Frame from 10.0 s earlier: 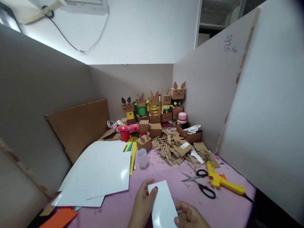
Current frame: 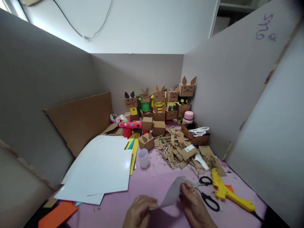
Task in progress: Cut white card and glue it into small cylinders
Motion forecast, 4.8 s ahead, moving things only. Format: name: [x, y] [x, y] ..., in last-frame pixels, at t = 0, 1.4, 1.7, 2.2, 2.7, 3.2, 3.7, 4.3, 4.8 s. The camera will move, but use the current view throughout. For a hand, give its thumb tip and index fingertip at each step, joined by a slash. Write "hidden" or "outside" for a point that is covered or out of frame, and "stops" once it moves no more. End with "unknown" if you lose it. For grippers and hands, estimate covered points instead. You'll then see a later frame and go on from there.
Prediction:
small white card strip: [171, 194] [163, 212] [164, 213] [165, 206] [160, 200] [158, 200] stops
right hand: [181, 185]/[181, 188] [166, 200]/[174, 209] [168, 195]/[173, 207] [170, 190]/[172, 203] [169, 192]/[169, 205] [166, 202]/[163, 214] [165, 203]/[163, 211] [165, 201]/[166, 211] [166, 198]/[167, 209]

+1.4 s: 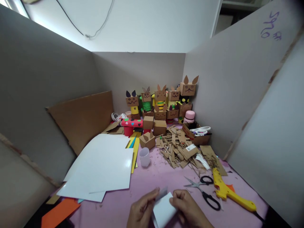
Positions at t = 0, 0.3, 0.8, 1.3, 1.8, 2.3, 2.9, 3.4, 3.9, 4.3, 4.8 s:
small white card strip: [164, 210] [165, 210] [166, 204] [161, 198] [159, 199] [159, 199] [157, 200] [158, 198] [159, 194] [156, 194] [158, 191]
left hand: [154, 199]/[159, 193] [156, 216]/[165, 206] [154, 211]/[157, 198] unknown
right hand: [167, 198]/[175, 207] [169, 194]/[174, 206] [171, 189]/[173, 202] [170, 191]/[170, 203] [167, 200]/[164, 212] [166, 201]/[164, 209] [166, 199]/[167, 209] [167, 196]/[168, 207] [168, 194]/[172, 201] [177, 182]/[178, 193] [169, 203]/[167, 206]

